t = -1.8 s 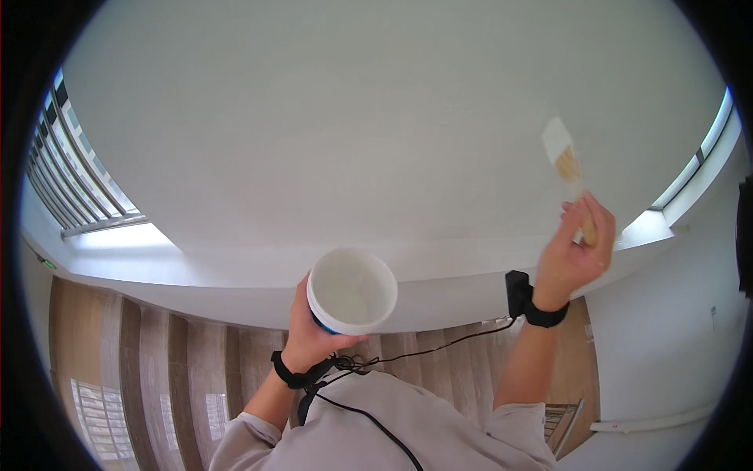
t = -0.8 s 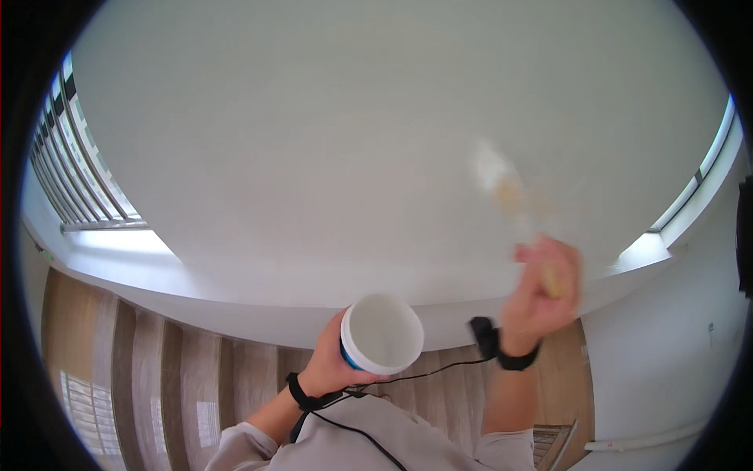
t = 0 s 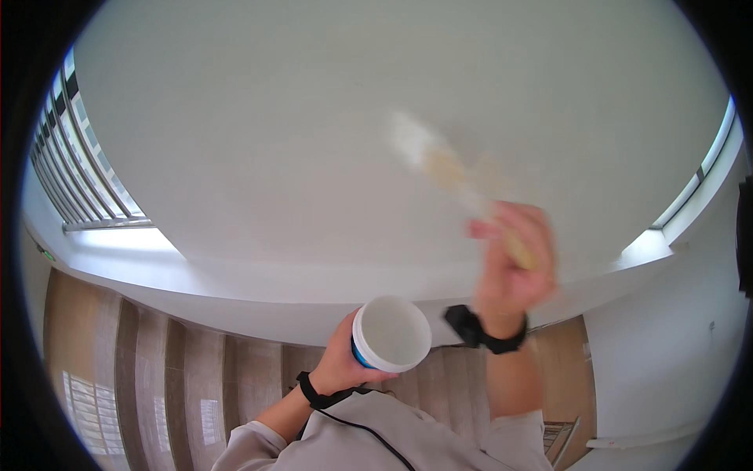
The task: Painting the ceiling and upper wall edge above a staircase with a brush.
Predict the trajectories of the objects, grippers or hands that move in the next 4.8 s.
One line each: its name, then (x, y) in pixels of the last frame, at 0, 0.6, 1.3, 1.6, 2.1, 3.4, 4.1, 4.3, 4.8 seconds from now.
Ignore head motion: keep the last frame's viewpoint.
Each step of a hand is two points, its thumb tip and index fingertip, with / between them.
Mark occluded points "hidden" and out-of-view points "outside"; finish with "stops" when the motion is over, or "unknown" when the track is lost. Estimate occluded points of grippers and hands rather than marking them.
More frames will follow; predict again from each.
white paint tub with blue label: (391, 336) (384, 328) (357, 322) (363, 327) (343, 349) (470, 368) (511, 400) (517, 407) (539, 435)
wooden-handled paintbrush: (453, 179) (608, 225) (511, 207) (608, 247) (463, 256) (520, 380) (524, 422) (532, 419) (564, 415)
left hand: (397, 376)/(374, 308) (390, 370)/(365, 302) (369, 360)/(340, 306) (376, 367)/(343, 312) (358, 381)/(323, 335) (464, 393)/(465, 351) (499, 417)/(518, 383) (508, 425)/(524, 387) (547, 446)/(532, 422)
right hand: (491, 227)/(495, 205) (614, 240)/(616, 234) (528, 230)/(530, 220) (616, 259)/(616, 253) (473, 273)/(471, 264) (534, 401)/(532, 397) (530, 438)/(529, 435) (544, 434)/(541, 434) (586, 413)/(579, 416)

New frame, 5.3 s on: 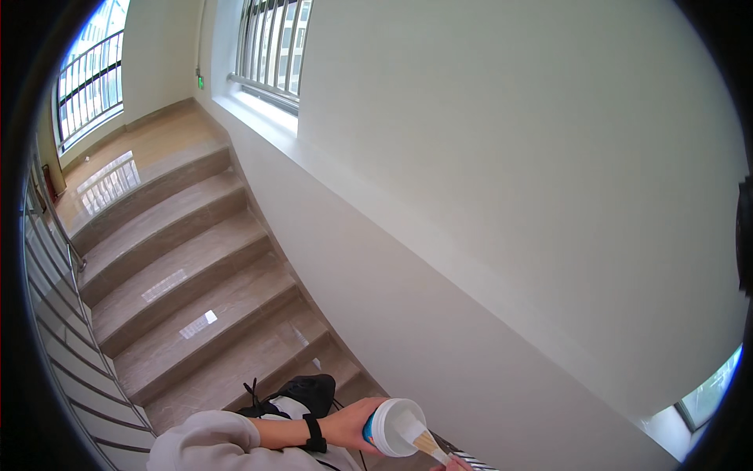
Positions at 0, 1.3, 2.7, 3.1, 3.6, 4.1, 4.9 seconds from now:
white paint tub with blue label: (394, 427) (395, 411) (390, 398) (397, 436) (392, 402) (398, 364) (368, 233)
wooden-handled paintbrush: (428, 445) (423, 432) (418, 426) (420, 457) (414, 404) (438, 384) (416, 287)
left hand: (386, 454)/(399, 403) (382, 438)/(400, 387) (373, 415)/(395, 376) (372, 455)/(409, 410) (372, 428)/(399, 371) (378, 401)/(394, 328) (351, 270)/(363, 210)
right hand: (453, 463)/(451, 459) (446, 448)/(444, 445) (422, 433)/(423, 429) (426, 468)/(425, 466) (420, 412)/(423, 410) (475, 403)/(471, 398) (450, 303)/(444, 297)

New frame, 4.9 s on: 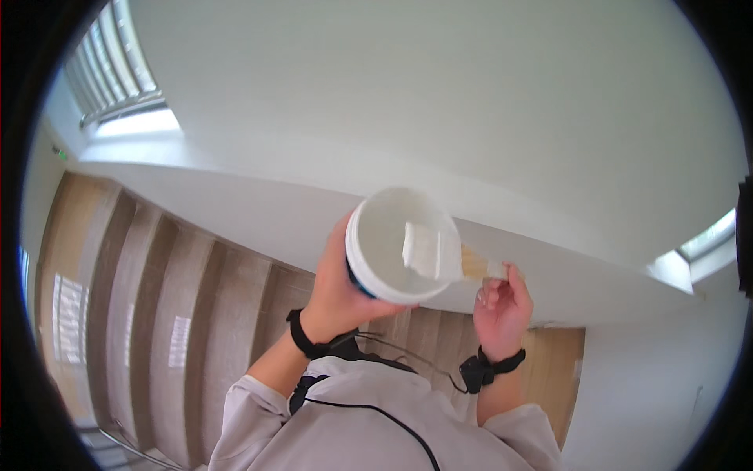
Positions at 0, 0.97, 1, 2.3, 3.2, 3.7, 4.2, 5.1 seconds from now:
white paint tub with blue label: (401, 246) (320, 203) (321, 211) (301, 265) (307, 279) (317, 289) (320, 295) (306, 300)
wooden-handled paintbrush: (468, 261) (520, 168) (521, 164) (529, 173) (555, 185) (465, 143) (364, 118) (281, 126)
left hand: (413, 304)/(370, 212) (328, 257)/(309, 166) (324, 265)/(307, 174) (306, 317)/(282, 236) (312, 325)/(294, 248) (316, 338)/(302, 258) (322, 344)/(308, 264) (315, 344)/(291, 272)
right hand: (515, 270)/(504, 264) (566, 212)/(562, 199) (564, 210)/(560, 197) (524, 210)/(531, 197) (546, 223)/(556, 208) (486, 179)/(485, 165) (393, 155)/(391, 138) (299, 168)/(290, 146)

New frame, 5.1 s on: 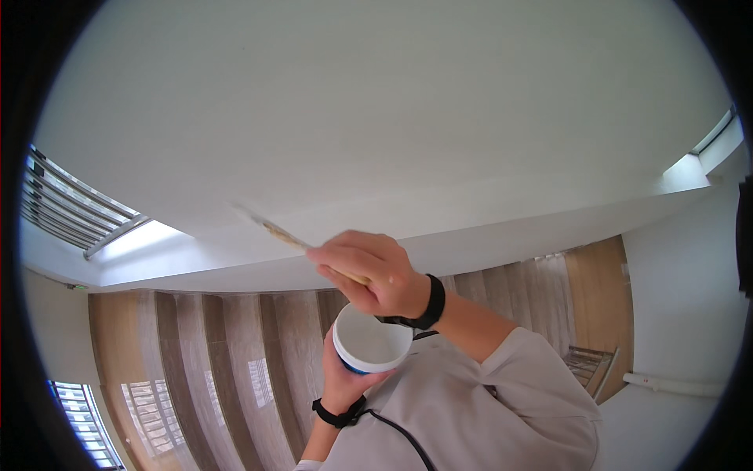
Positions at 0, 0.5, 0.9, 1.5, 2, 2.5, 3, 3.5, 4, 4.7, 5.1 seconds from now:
white paint tub with blue label: (372, 339) (414, 326) (353, 341) (326, 321) (360, 292) (359, 290) (361, 267) (359, 260) (364, 261) (366, 243) (373, 240)
wooden-handled paintbrush: (291, 239) (598, 196) (271, 242) (565, 217) (376, 299) (393, 307) (376, 281) (379, 269) (382, 267) (391, 272) (393, 278)
left hand: (393, 371)/(348, 320) (425, 361)/(399, 303) (374, 374)/(334, 322) (338, 358)/(309, 299) (357, 332)/(329, 256) (365, 336)/(330, 246) (364, 299)/(325, 215) (366, 290)/(329, 194) (363, 293)/(334, 196) (361, 273)/(334, 179) (370, 268)/(343, 178)
right hand: (327, 267)/(312, 258) (599, 228)/(602, 216) (314, 277)/(284, 264) (589, 261)/(593, 244) (397, 293)/(394, 289) (415, 305)/(410, 301) (417, 315)/(397, 303) (424, 341)/(400, 323) (434, 317)/(404, 302) (444, 320)/(415, 310) (422, 302)/(399, 291)

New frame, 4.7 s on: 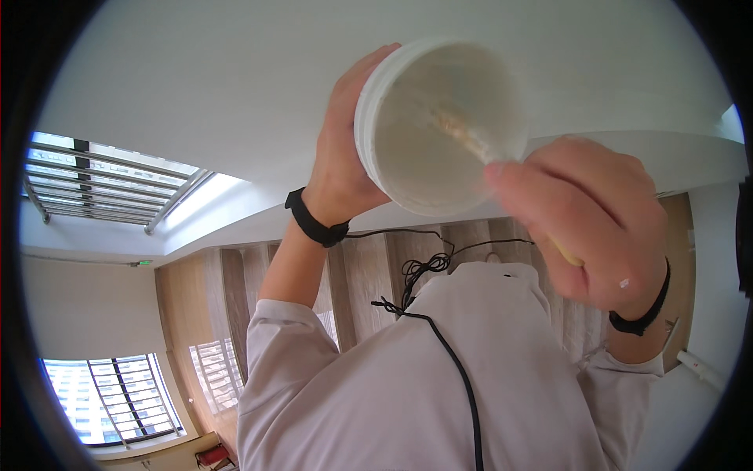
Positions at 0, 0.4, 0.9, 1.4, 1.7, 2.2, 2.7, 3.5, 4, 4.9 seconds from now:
white paint tub with blue label: (441, 127) (448, 120) (453, 130) (437, 130) (433, 127) (430, 122) (427, 124) (414, 139) (409, 145) (401, 148)
wooden-handled paintbrush: (473, 141) (476, 142) (440, 175) (440, 185) (457, 142) (443, 161) (434, 167) (506, 57) (484, 95) (475, 108)
left hand: (437, 168)/(399, 57) (447, 160)/(408, 50) (446, 168)/(410, 56) (432, 166)/(388, 57) (426, 164)/(381, 58) (427, 157)/(387, 57) (424, 161)/(381, 53) unknown
right hand: (536, 208)/(505, 181) (512, 178)/(485, 152) (499, 213)/(463, 194) (506, 220)/(471, 206) (510, 177)/(477, 160) (485, 188)/(458, 177) (496, 192)/(460, 183) (540, 56)/(511, 53) (522, 76)/(498, 91) (525, 78)/(514, 102)

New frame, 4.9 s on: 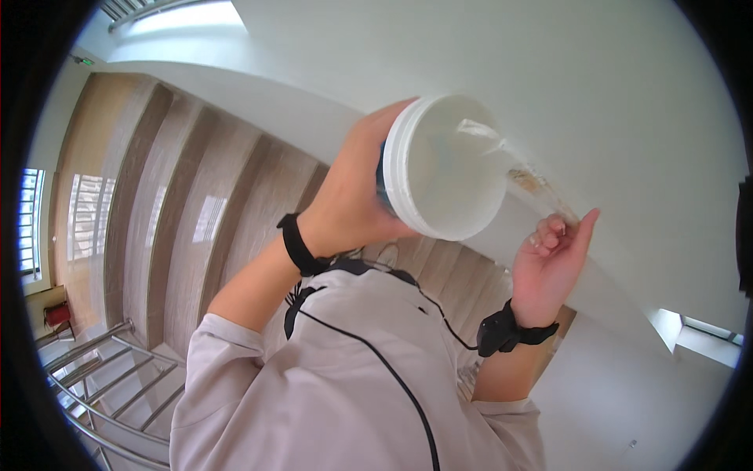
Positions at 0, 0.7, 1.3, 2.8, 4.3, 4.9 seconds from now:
white paint tub with blue label: (442, 167) (459, 125) (289, 190) (272, 193) (308, 219) (330, 219)
wooden-handled paintbrush: (532, 184) (641, 192) (508, 101) (635, 174) outside outside
left hand: (437, 220)/(418, 107) (458, 192)/(425, 72) (313, 248)/(258, 166) (287, 244)/(249, 174) (320, 274)/(283, 193) (339, 276)/(308, 187)
right hand: (598, 213)/(571, 221) (667, 256)/(655, 247) (531, 153)/(537, 130) (618, 209)/(632, 201) outside (649, 12)/(642, 6)

